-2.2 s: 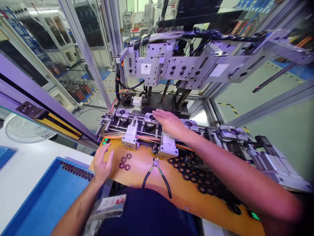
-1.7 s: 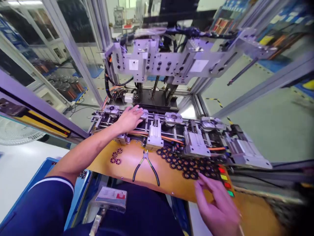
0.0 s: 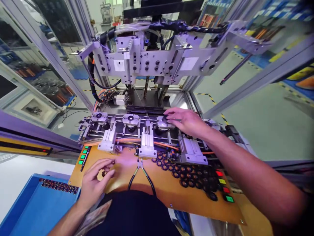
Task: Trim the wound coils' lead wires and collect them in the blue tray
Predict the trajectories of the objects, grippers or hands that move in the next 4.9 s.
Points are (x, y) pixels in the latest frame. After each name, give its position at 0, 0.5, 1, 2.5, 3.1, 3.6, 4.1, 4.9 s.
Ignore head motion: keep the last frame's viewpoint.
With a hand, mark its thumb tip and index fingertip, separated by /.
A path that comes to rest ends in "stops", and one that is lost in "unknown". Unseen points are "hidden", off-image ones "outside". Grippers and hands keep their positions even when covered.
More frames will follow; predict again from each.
black unwound stator core: hidden hidden hidden (218, 217) (171, 202) (219, 122) (214, 123) (211, 124)
left hand: (111, 171)/(112, 162) (111, 169)/(112, 162) (109, 169)/(111, 164) (191, 216)/(195, 190) (168, 206)/(178, 199) (123, 177)/(126, 169) (132, 180)/(133, 173) (128, 183)/(130, 176)
right hand: (170, 119)/(165, 121) (170, 120)/(165, 122) (178, 124)/(166, 122) (217, 221)/(214, 216) (173, 204)/(168, 206) (223, 121)/(216, 124) (217, 124)/(209, 124) (222, 134)/(206, 127)

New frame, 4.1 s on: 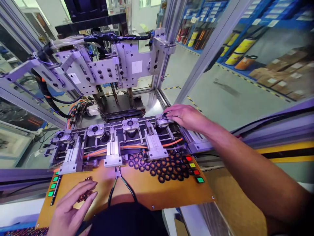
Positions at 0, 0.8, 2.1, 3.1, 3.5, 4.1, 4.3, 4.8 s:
wound coil with red wire: hidden hidden (77, 200) (51, 232) outside outside outside outside
black unwound stator core: (165, 115) (163, 117) (159, 120) hidden hidden hidden hidden hidden
left hand: (94, 197)/(96, 188) (92, 202)/(94, 193) (80, 200)/(77, 189) (64, 226)/(45, 225) outside outside outside outside
right hand: (168, 116)/(164, 118) (174, 124)/(162, 121) unknown

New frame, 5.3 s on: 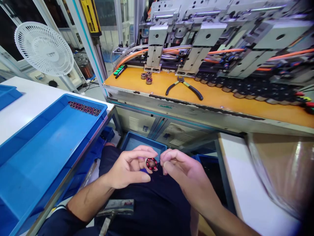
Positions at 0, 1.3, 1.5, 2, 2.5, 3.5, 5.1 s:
wound coil with red wire: (152, 164) (154, 176) (155, 178) (155, 178) (154, 179) (156, 178) (154, 168)
left hand: (152, 180)/(156, 157) (155, 188)/(157, 167) (155, 191)/(157, 170) (154, 192)/(157, 171) (156, 208)/(158, 172) (159, 203)/(162, 172) (145, 196)/(145, 172)
right hand: (161, 160)/(162, 166) (158, 158)/(164, 168) (160, 167)/(163, 176) (161, 174)/(166, 187) (163, 180)/(167, 193) (167, 179)/(163, 181) unknown

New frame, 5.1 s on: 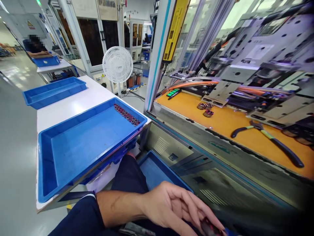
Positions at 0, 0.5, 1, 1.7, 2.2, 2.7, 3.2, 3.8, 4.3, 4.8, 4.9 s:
wound coil with red wire: (212, 229) (212, 227) outside (217, 228) (214, 217) (213, 216) (236, 231) (222, 227) (217, 219) (211, 217) (207, 208)
left hand: outside/(195, 223) outside/(209, 218) (206, 230)/(212, 235) (208, 219)/(211, 225) (217, 234)/(205, 205) (215, 235)/(215, 216) (200, 198)/(200, 189) outside/(236, 226) (220, 232)/(236, 230) (208, 230)/(228, 235) (206, 220)/(223, 225)

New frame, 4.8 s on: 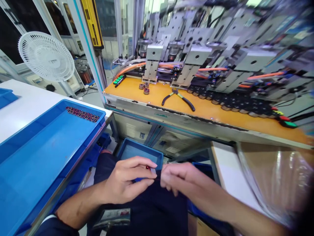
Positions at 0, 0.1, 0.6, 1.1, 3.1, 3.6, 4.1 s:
wire cutters with black and green handles: (177, 98) (177, 98) (180, 102) (171, 181) hidden hidden hidden
wound coil with red wire: (150, 170) (146, 165) (133, 154) (137, 157) (141, 165) stops
left hand: (150, 180)/(157, 176) (147, 174)/(154, 171) (135, 158)/(138, 154) (139, 162)/(142, 158) (140, 172)/(143, 164) (140, 172)/(141, 163) (139, 172)/(140, 161)
right hand: (165, 163)/(167, 178) (172, 129)/(174, 133) (172, 104)/(178, 100) (171, 193)/(167, 171) unknown

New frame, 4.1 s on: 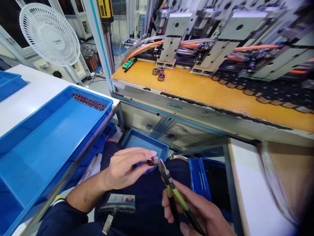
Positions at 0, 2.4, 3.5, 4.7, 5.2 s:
wire cutters with black and green handles: hidden (192, 80) (176, 75) (184, 81) (184, 81)
wound coil with red wire: (153, 161) (72, 98) hidden hidden hidden
wound coil with copper wire: (156, 71) (156, 71) (132, 75) (153, 157) (156, 157)
left hand: (151, 167)/(154, 157) (76, 95)/(72, 94) (140, 71)/(132, 65) (157, 169)/(154, 137) (162, 171)/(153, 136)

